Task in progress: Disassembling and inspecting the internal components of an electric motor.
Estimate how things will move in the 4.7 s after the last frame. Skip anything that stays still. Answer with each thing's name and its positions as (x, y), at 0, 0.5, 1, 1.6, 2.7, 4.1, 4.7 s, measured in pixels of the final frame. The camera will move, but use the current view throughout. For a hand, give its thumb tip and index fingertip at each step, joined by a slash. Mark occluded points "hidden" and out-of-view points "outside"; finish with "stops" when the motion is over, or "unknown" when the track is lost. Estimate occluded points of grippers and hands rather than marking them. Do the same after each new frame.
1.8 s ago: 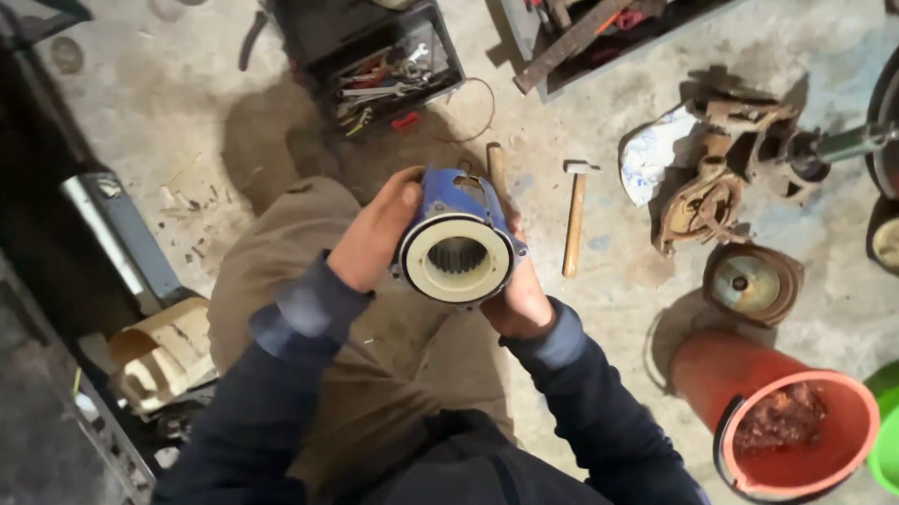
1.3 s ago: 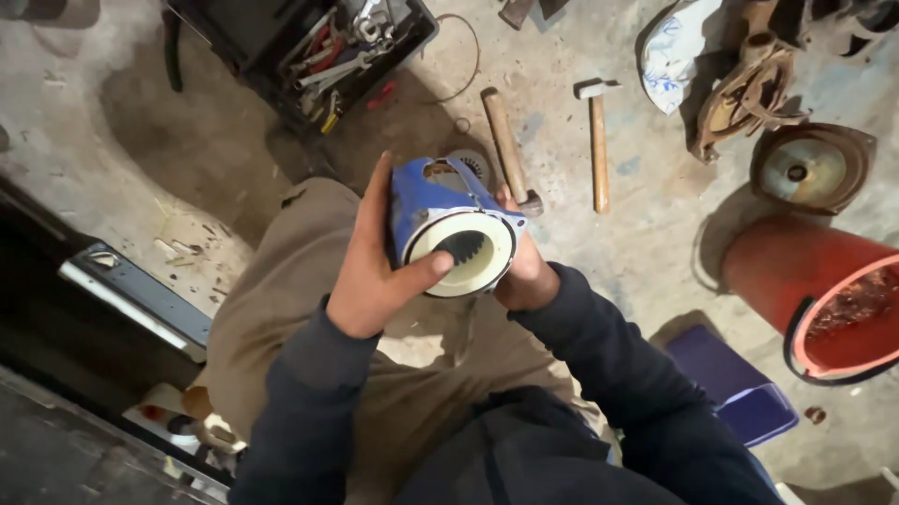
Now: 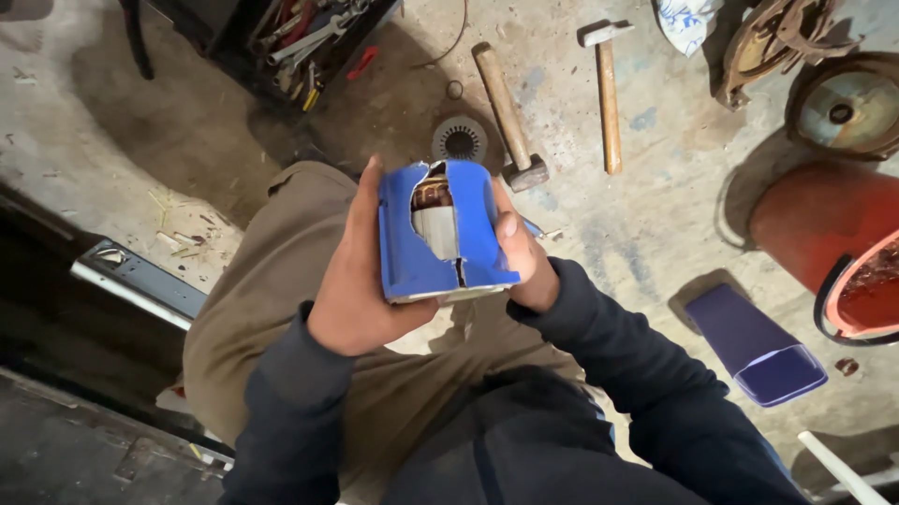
cracked blue motor housing: (441, 231) (438, 207) (430, 177) (410, 171) (413, 178) (416, 174) (408, 170)
motor stator with cream ring: (435, 224) (441, 196) (447, 194) (429, 183) (434, 190) (435, 188) (428, 183)
blue-handled screwdriver: (535, 230) (535, 230) (535, 230) (514, 208) (502, 195) (481, 216) (474, 211)
left hand: (437, 295)/(368, 160) (460, 259)/(398, 160) (448, 206)/(400, 153) (430, 189)/(374, 160) (431, 201)/(373, 170) (433, 193)/(370, 163) (432, 191)/(369, 163)
right hand: (510, 223)/(450, 179) (483, 181)/(453, 165) (542, 210)/(546, 204) (519, 230)/(528, 214) (510, 220)/(508, 203) (482, 232)/(494, 224) (471, 222)/(487, 216)

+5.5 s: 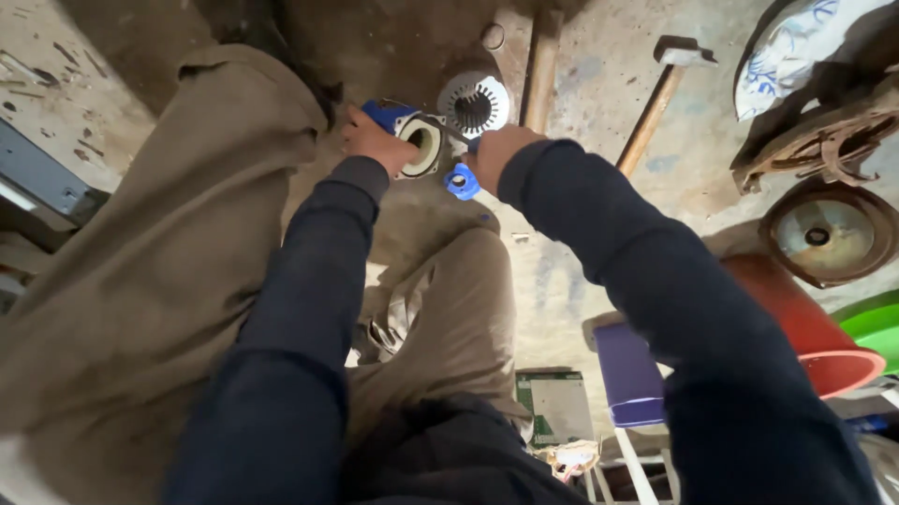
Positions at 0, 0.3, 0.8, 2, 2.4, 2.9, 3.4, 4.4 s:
cracked blue motor housing: (396, 126) (399, 120) (384, 106) (390, 111) (396, 98) (398, 121) (398, 118) (408, 112)
motor stator with cream ring: (417, 146) (403, 137) (377, 131) (389, 136) (391, 121) (395, 147) (402, 142) (411, 136)
blue-handled screwdriver: (471, 144) (456, 172) (421, 188) (451, 164) (492, 262) (447, 220) (466, 197) (447, 185)
left hand: (416, 150)/(345, 106) (389, 127)/(375, 72) (361, 108)/(368, 71) (376, 116)/(369, 78) (376, 105)/(374, 66) (384, 130)/(356, 102) (387, 129)/(360, 102) (396, 132)/(370, 101)
right hand: (467, 163)/(487, 170) (450, 198)/(461, 175) (410, 205)/(418, 187) (444, 191)/(442, 188) (477, 280)/(470, 259) (442, 232)/(449, 217) (460, 209)/(469, 207) (434, 193)/(449, 192)

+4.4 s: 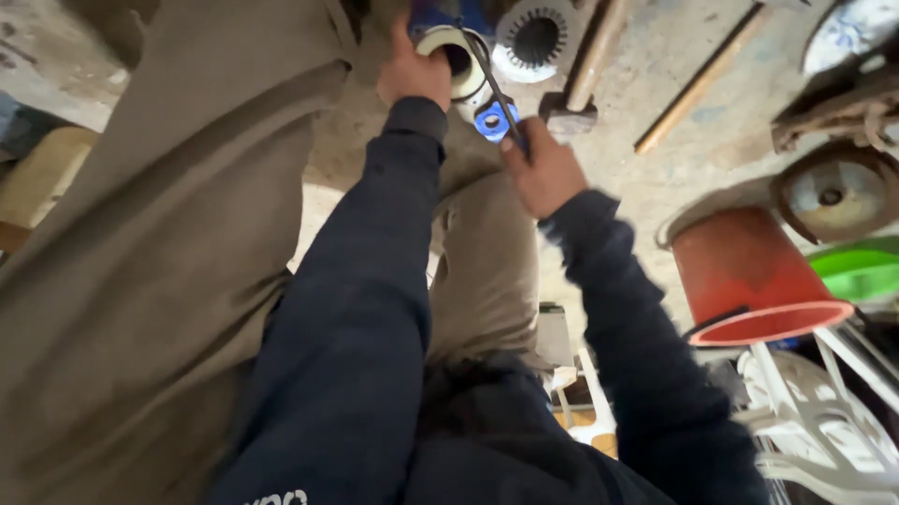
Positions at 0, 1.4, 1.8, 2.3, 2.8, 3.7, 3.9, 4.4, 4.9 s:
cracked blue motor housing: (449, 31) (453, 32) (452, 30) (454, 43) (466, 38) (465, 43) (460, 39) (465, 58) (457, 53)
motor stator with cream ring: (451, 62) (458, 67) (454, 61) (455, 74) (469, 68) (468, 74) (462, 67) (471, 95) (462, 90)
blue-handled screwdriver: (515, 135) (512, 134) (504, 129) (508, 116) (467, 144) (455, 124) (436, 164) (307, 45) outside
left hand: (432, 56)/(403, 12) (437, 59)/(410, 12) (434, 52)/(406, 9) (437, 60)/(410, 21) (451, 62)/(425, 19) (450, 66)/(426, 19) (452, 61)/(427, 15) (446, 67)/(420, 28) (441, 66)/(416, 28)
right hand: (502, 144)/(515, 142) (507, 153)/(513, 147) (497, 143)/(505, 145) (490, 128)/(507, 137) (464, 128)/(458, 115) (446, 169)/(457, 116) (398, 152)/(411, 120) (293, 50)/(323, 42) outside

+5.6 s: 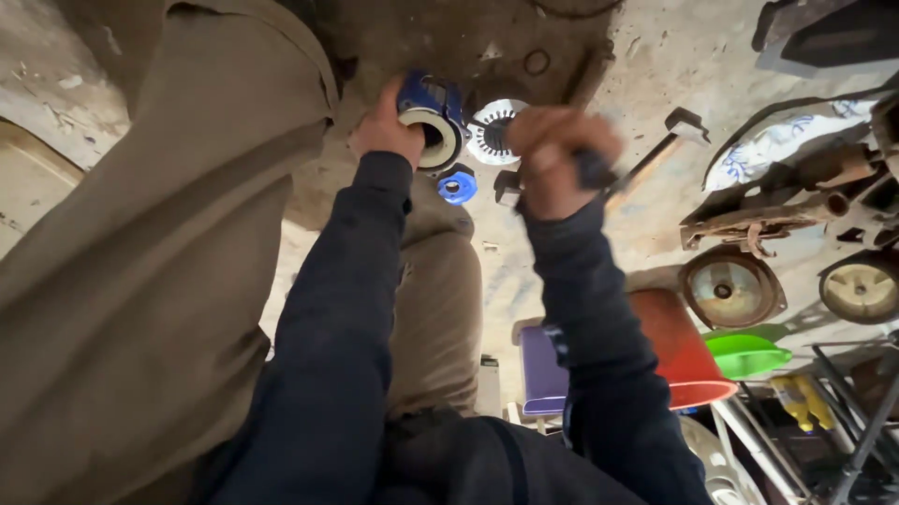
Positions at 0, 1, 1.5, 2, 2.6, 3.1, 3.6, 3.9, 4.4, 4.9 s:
cracked blue motor housing: (430, 107) (440, 87) (433, 124) (431, 115) (423, 112) (441, 190) (543, 252) (540, 282) (551, 297) (433, 133)
motor stator with cream ring: (428, 137) (429, 148) (430, 153) (430, 143) (423, 145) (491, 189) (596, 259) (581, 297) (598, 314) (393, 245)
blue-handled screwdriver: (587, 166) (369, 134) (616, 102) (556, 181) (579, 200) stops
left hand: (408, 121)/(401, 72) (329, 136)/(373, 142) (413, 131)/(409, 83) (409, 125)/(408, 77) (398, 129)/(394, 70) (437, 228)/(471, 200) (500, 315)/(500, 183) (506, 311)/(537, 229) (530, 324)/(552, 250) (387, 139)/(362, 91)
right hand: (542, 153)/(546, 156) (341, 133)/(369, 127) (557, 72)/(558, 78) (556, 185)/(558, 175) (536, 196)/(555, 182) (456, 181)/(429, 159) (529, 297)/(580, 189) (516, 320)/(586, 243) (531, 339)/(602, 264) (449, 271)/(468, 235)

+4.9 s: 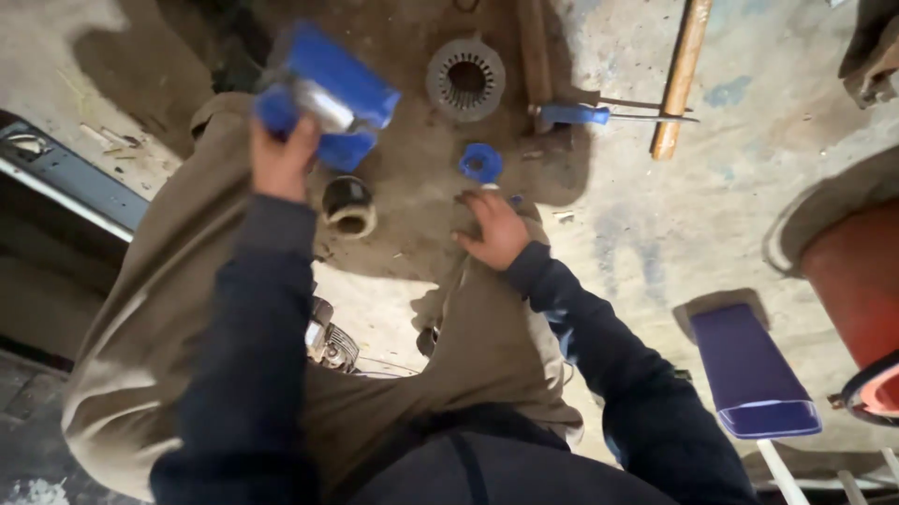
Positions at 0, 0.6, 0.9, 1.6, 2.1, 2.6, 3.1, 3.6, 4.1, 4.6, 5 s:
cracked blue motor housing: (329, 98) (400, 41) (434, 6) (434, 6) (434, 6) outside (444, 16) (479, 180) (502, 319) (483, 440) (499, 440)
motor stator with cream ring: (348, 210) (215, 151) (131, 114) (231, 224) (212, 218) (149, 86) (186, 96) (194, 113) stops
small blue motor end cap: (480, 163) (480, 163) (486, 168) (508, 167) (483, 106) outside hidden hidden hidden (581, 404) (530, 469)
left hand: (310, 123)/(292, 99) (328, 26)/(339, 17) (186, 111)/(184, 95) (274, 218)/(217, 220) (267, 219)/(210, 203) (198, 112)/(121, 78) (226, 116)/(157, 82) (187, 260)/(161, 241) (323, 470)/(321, 427) (464, 489)/(469, 440) (455, 431)/(492, 403)
right hand: (460, 234)/(463, 192) (470, 217)/(473, 193) (473, 209)/(473, 185) (507, 194)/(501, 174) (441, 130)/(460, 113) (435, 38)/outside (466, 36)/outside (497, 192)/(493, 180) (520, 342)/(536, 314) (574, 463)/(576, 438) outside

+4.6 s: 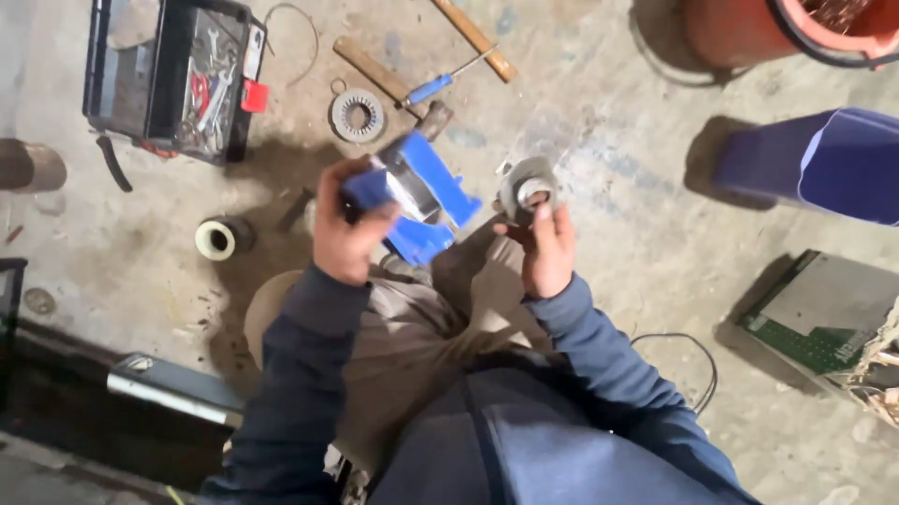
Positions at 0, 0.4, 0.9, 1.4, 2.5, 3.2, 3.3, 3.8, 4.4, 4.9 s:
cracked blue motor housing: (410, 199) (446, 219) (353, 318) (247, 447) (480, 263) outside outside hidden hidden hidden
small blue motor end cap: (531, 191) (484, 211) hidden hidden (433, 264) (355, 424) outside hidden hidden hidden
left hand: (392, 211)/(366, 166) (410, 239)/(433, 209) (430, 331)/(454, 309) (408, 461)/(436, 442) (406, 289)/(426, 245) outside unknown
right hand: (540, 211)/(528, 197) (495, 244)/(498, 207) (513, 202)/(515, 196) (465, 186)/(471, 149) (633, 290)/(641, 282) (595, 404)/(605, 375) (680, 396)/(697, 364) unknown

